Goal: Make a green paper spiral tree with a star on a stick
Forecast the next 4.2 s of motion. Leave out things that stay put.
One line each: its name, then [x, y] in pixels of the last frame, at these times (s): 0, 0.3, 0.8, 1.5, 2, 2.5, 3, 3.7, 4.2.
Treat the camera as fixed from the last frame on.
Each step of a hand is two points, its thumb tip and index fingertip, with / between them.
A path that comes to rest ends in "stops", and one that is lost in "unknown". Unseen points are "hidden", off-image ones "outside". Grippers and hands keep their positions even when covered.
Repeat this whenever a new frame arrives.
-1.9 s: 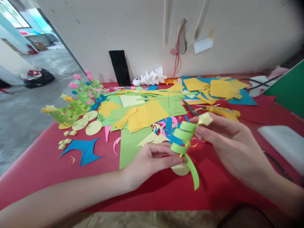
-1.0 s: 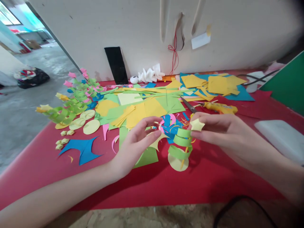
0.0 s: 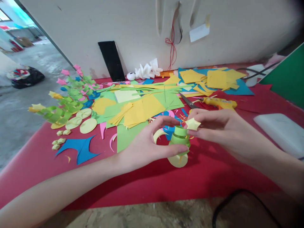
green paper spiral tree with star on a stick: [181, 138] [179, 141] [178, 140] [183, 130] [179, 132] [174, 126] [127, 96] [108, 113] [118, 119]
pale yellow paper disc: [178, 157] [178, 157] [178, 157] [178, 157] [178, 157] [178, 157] [175, 163] [121, 138] [134, 149]
pale yellow paper offcut: [159, 134] [159, 134] [159, 134] [159, 134] [159, 134] [159, 134] [159, 134] [137, 140] [159, 126]
left hand: [187, 148]/[182, 126] [187, 150]/[183, 130] [183, 147]/[182, 134] [182, 139]/[174, 130] [182, 144]/[182, 143] [175, 136]/[174, 135] [132, 108]/[130, 108] [112, 123]/[109, 122] [120, 128]/[118, 127]
right hand: [188, 134]/[190, 134] [185, 135]/[187, 139] [183, 136]/[184, 142] [191, 126]/[189, 125] [185, 130]/[185, 132] [190, 147]/[187, 146] [179, 155]/[178, 152] [144, 142]/[136, 136] [152, 147]/[145, 140]

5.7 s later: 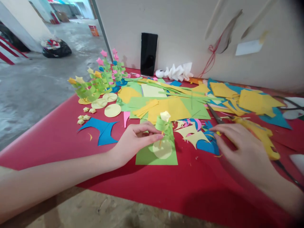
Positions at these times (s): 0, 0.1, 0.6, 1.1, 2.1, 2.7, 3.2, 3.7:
green paper spiral tree with star on a stick: [163, 127] [168, 127] [167, 127] [168, 131] [164, 132] [162, 133] [165, 133] [164, 126]
pale yellow paper disc: [162, 148] [162, 148] [160, 141] stops
yellow hot glue gun: [260, 133] [260, 133] [260, 133] [260, 133] [256, 132] [233, 137] [208, 143] [204, 138]
right hand: [212, 140]/[205, 133] [199, 159]/[189, 148] [169, 166]/[162, 147] [208, 158]/[200, 153] [251, 135]/[264, 140] unknown

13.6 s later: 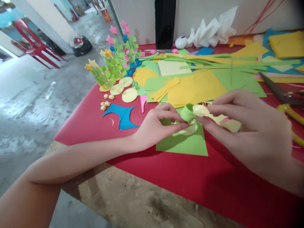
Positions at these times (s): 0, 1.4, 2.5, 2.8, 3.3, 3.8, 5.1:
right hand: [205, 114]/[203, 114] [197, 120]/[199, 120] [197, 117]/[194, 119] [197, 120]/[194, 121] [196, 119]/[194, 122] [197, 119]/[193, 121] [198, 119]/[200, 119]

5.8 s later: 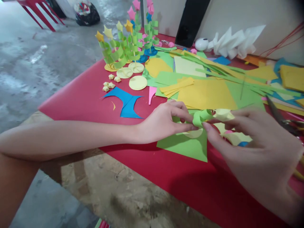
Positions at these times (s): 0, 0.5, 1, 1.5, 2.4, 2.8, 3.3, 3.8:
right hand: [207, 126]/[212, 122] [212, 125]/[210, 123] [210, 123]/[210, 122] [210, 125]/[213, 125] [212, 126]/[219, 134] [211, 127]/[216, 133] [216, 124]/[219, 120] [216, 124]/[216, 116]

